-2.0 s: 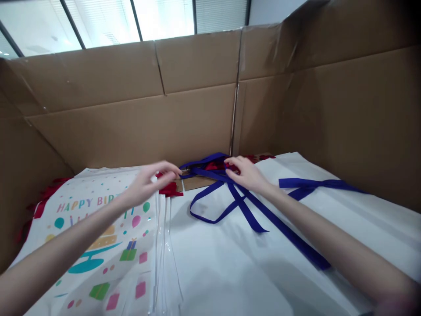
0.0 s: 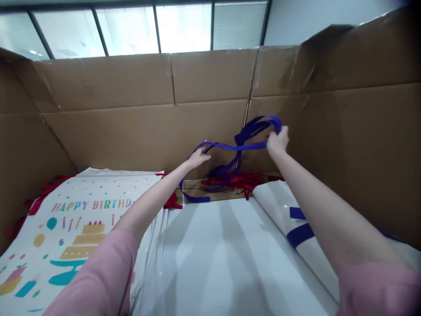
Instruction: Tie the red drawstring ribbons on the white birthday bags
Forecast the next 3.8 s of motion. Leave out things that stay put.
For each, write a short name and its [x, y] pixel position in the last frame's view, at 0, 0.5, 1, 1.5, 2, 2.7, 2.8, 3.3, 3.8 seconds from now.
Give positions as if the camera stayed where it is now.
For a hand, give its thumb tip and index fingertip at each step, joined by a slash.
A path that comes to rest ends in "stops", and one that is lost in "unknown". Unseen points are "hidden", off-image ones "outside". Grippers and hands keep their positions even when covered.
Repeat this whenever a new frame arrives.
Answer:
bunch of blue straps: [242, 147] [232, 176] [230, 180] stops
white birthday bag with red drawstring: [91, 221] [91, 221] [91, 221] [101, 248] [115, 268] [194, 249] [195, 247] [194, 255] [191, 274]
left hand: [211, 157]/[214, 153] [187, 219]/[193, 218] [87, 278]/[103, 250] outside/[113, 284] outside/[140, 315] [87, 249]/[86, 237] [91, 249]/[91, 246] [105, 257]/[95, 259] [111, 260]/[96, 261]
right hand: [272, 128]/[273, 127] [234, 188]/[242, 176] [164, 251]/[167, 251] [160, 234]/[164, 237] [174, 223]/[176, 223] [195, 192]/[194, 192] [193, 191]/[193, 190] [181, 192]/[178, 185] [117, 235]/[101, 239]

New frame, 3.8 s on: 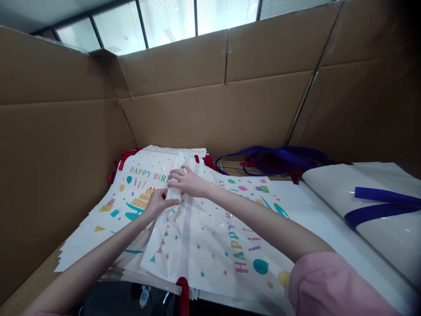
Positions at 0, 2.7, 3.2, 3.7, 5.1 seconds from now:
white birthday bag with red drawstring: [238, 226] [252, 218] [251, 220] [253, 223] [249, 226]
right hand: [182, 188]/[172, 188] [175, 209]/[172, 214] [264, 265]/[249, 240] [282, 283]/[278, 279] [276, 298]/[281, 304]

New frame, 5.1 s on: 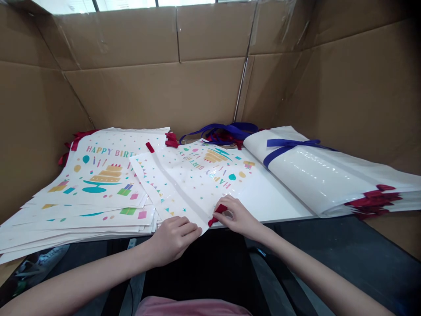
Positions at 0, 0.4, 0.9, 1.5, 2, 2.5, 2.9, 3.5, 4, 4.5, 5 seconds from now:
left hand: [193, 236]/[202, 233] [205, 253]/[207, 231] [211, 232]/[211, 222] [200, 257]/[206, 228] [182, 235]/[200, 228] [180, 238]/[198, 227] [179, 234]/[198, 226] [183, 227]/[196, 224] [177, 227]/[193, 225] [176, 230]/[191, 225] [172, 229]/[187, 226]
right hand: [213, 214]/[217, 217] [219, 230]/[218, 228] [224, 229]/[216, 227] [220, 251]/[214, 234] [214, 224]/[208, 228] [219, 226]/[215, 228] [223, 228]/[216, 228] [215, 221]/[214, 224] [208, 225]/[207, 227] [208, 223]/[209, 225] [205, 216]/[205, 222]

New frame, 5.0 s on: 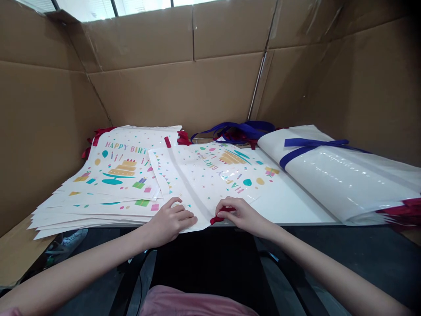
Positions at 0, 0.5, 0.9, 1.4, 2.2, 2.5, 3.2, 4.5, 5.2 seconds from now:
left hand: [182, 222]/[198, 221] [184, 219]/[194, 216] [203, 217]/[209, 216] [202, 216]/[204, 217] [204, 211]/[209, 219] [205, 218]/[206, 222] [207, 199]/[205, 203] [206, 208]/[205, 210] [184, 207]/[185, 211]
right hand: [216, 212]/[216, 219] [212, 211]/[215, 211] [211, 205]/[211, 207] [211, 205]/[210, 206] [211, 206]/[211, 206] [212, 206]/[212, 206] [210, 207]/[212, 206] [209, 213]/[210, 215] [189, 208]/[190, 211]

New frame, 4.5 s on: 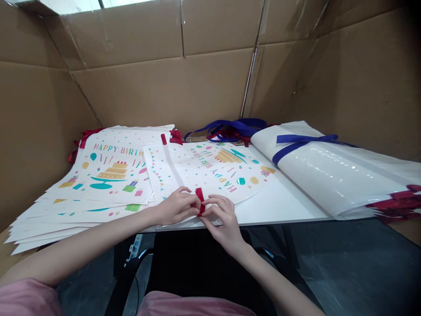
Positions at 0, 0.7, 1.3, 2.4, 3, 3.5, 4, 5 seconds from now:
white birthday bag with red drawstring: [212, 170] [211, 172] [210, 173] [211, 173] [212, 172] [212, 172] [213, 177] [206, 201]
left hand: [199, 210]/[198, 212] [175, 211]/[176, 215] [172, 213]/[175, 215] [167, 214]/[173, 213] [168, 210]/[172, 212] [168, 210]/[171, 212] [157, 210]/[168, 214] [124, 212]/[131, 225]
right hand: [202, 215]/[204, 218] [181, 212]/[182, 214] [177, 216]/[182, 217] [177, 211]/[177, 212] [176, 209]/[176, 210] [175, 211]/[175, 213] [173, 211]/[166, 203] [136, 220]/[120, 214]

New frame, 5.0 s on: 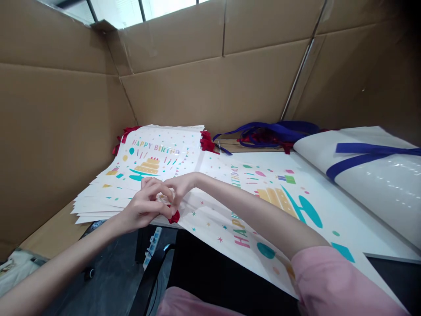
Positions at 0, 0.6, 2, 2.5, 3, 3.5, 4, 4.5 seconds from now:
white birthday bag with red drawstring: [249, 209] [257, 220] [262, 225] stops
left hand: [167, 206]/[171, 219] [163, 168]/[167, 166] [181, 170]/[180, 173] [182, 174]/[180, 178] [183, 173]/[183, 177] [182, 175]/[182, 174] [183, 173]/[184, 175] [183, 173]/[181, 177]
right hand: [173, 214]/[158, 206] [180, 170]/[183, 166] [190, 171]/[197, 169] [189, 172]/[194, 170] [188, 172]/[189, 165] [189, 174]/[186, 159] [185, 176]/[188, 178] [186, 181]/[189, 180]

